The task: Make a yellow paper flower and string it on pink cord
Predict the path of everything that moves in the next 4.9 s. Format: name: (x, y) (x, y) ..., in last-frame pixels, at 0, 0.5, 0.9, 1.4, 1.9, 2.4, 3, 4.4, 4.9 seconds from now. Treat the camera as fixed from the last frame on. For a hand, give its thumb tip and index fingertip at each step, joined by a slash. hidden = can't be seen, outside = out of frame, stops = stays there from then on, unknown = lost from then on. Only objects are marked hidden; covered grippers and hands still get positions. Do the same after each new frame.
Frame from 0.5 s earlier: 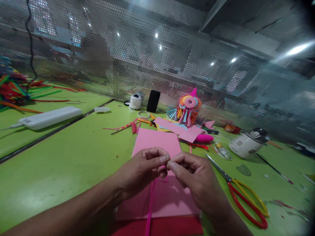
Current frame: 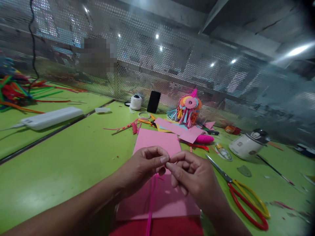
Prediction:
pink cord: (154, 187) (152, 187) (152, 187) (152, 187) (152, 185) (152, 187) (152, 195) (154, 190) (155, 183)
left hand: (169, 159)/(169, 161) (169, 158)/(168, 161) (168, 158)/(167, 161) (169, 159)/(169, 161) (166, 157)/(166, 158) (170, 163)/(170, 166) (169, 166)/(169, 169) (168, 120)/(160, 120) (177, 144)/(174, 147)
right hand: (168, 164)/(168, 166) (169, 163)/(170, 171) (167, 162)/(167, 166) (168, 162)/(169, 172) (168, 162)/(166, 171) (172, 155)/(170, 161) (168, 147)/(170, 151) (168, 149)/(158, 152) (178, 138)/(171, 140)

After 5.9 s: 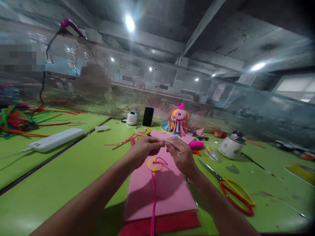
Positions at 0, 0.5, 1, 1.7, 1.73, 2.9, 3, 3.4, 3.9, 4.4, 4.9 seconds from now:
left hand: (165, 145)/(164, 149) (170, 154)/(166, 159) (170, 149)/(168, 154) (169, 148)/(167, 153) (169, 148)/(167, 153) (163, 152)/(161, 153) (161, 152)/(160, 154) (160, 152)/(158, 153) (159, 154)/(158, 155) (159, 156)/(158, 157) (168, 151)/(171, 143)
right hand: (167, 146)/(161, 143) (168, 148)/(164, 148) (174, 141)/(170, 143) (170, 145)/(168, 147) (170, 145)/(168, 148) (203, 128)/(203, 132) (203, 127)/(204, 132) (199, 128)/(199, 132) (196, 131)/(196, 135) (196, 134)/(195, 135) (187, 134)/(185, 138)

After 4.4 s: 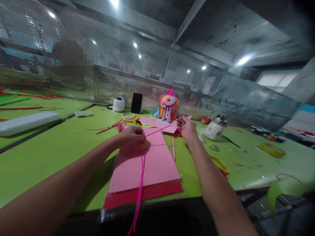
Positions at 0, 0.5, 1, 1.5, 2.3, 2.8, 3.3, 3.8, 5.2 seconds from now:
pink cord: (143, 160) (142, 160) (142, 159) (143, 160) (145, 160) (144, 160) (145, 162) (142, 159) (144, 151)
left hand: (145, 138)/(144, 139) (153, 131)/(157, 124) (155, 131)/(154, 135) (148, 125)/(147, 128) (139, 119)/(138, 121) (141, 120)/(140, 124) (141, 121)/(140, 125) (143, 125)/(143, 129) (140, 117)/(142, 117)
right hand: (182, 117)/(181, 118) (172, 113)/(170, 117) (171, 114)/(168, 117) (177, 114)/(176, 119) (185, 112)/(182, 117) (181, 112)/(180, 118) (180, 114)/(179, 120) (199, 102)/(196, 106) (185, 90)/(184, 96)

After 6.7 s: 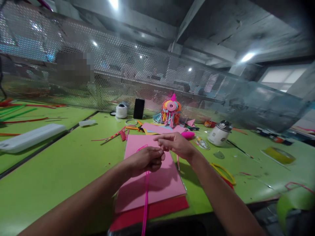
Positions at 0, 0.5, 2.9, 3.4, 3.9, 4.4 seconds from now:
pink cord: (147, 177) (148, 173) (149, 171) (153, 171) (152, 176) (151, 176)
left hand: (165, 151)/(162, 160) (161, 143)/(159, 150) (145, 143)/(145, 145) (141, 151)/(141, 152) (139, 133)/(137, 136) (147, 128)/(146, 130)
right hand: (159, 141)/(154, 143) (167, 139)/(165, 143) (188, 120)/(188, 120) (153, 153)/(151, 150) (151, 158)/(151, 157) (147, 147)/(146, 145)

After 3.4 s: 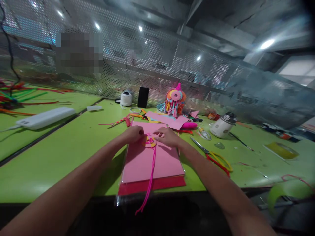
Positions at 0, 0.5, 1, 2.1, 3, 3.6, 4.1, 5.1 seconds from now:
pink cord: (155, 155) (153, 158) (153, 157) (150, 157) (152, 157) (149, 161) (149, 164) (144, 147)
yellow and pink paper flower: (150, 142) (149, 143) (148, 141) (154, 140) (154, 139) (153, 141) (154, 147) (142, 128)
left hand: (144, 136)/(144, 137) (142, 119)/(140, 121) (150, 114)/(149, 116) (154, 134)/(151, 135) (154, 134)/(157, 130) (155, 133)/(155, 134) (156, 144)/(158, 139) (140, 122)/(141, 120)
right hand: (155, 138)/(153, 136) (153, 142)/(153, 142) (150, 132)/(149, 131) (157, 124)/(157, 125) (156, 124)/(156, 124) (153, 126)/(153, 126) (155, 125)/(154, 126) (152, 130)/(156, 135)

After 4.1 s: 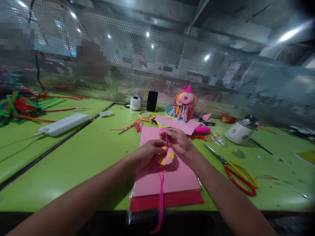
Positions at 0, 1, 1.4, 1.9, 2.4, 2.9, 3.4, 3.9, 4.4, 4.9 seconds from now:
pink cord: (161, 174) (155, 155) (157, 157) (165, 159) (167, 160) (166, 158) (169, 161) (169, 160) (169, 162) (170, 162)
yellow and pink paper flower: (166, 156) (153, 133) (153, 134) (149, 132) (147, 132) (146, 129) (150, 132) (156, 138) (160, 143) (164, 144)
left hand: (168, 152)/(170, 147) (151, 127)/(151, 125) (154, 136)/(153, 127) (151, 133)/(147, 128) (149, 132)/(147, 128) (147, 129)/(147, 124) (153, 133)/(150, 126) (159, 139)/(157, 131) (163, 143)/(159, 136) (165, 150)/(164, 138)
right hand: (167, 131)/(165, 132) (164, 136)/(168, 142) (156, 146)/(159, 149) (159, 145)/(162, 146) (158, 147)/(160, 150) (159, 154)/(163, 155) (163, 158)/(166, 161) (166, 129)/(168, 135) (159, 130)/(160, 131) (162, 126)/(164, 129)

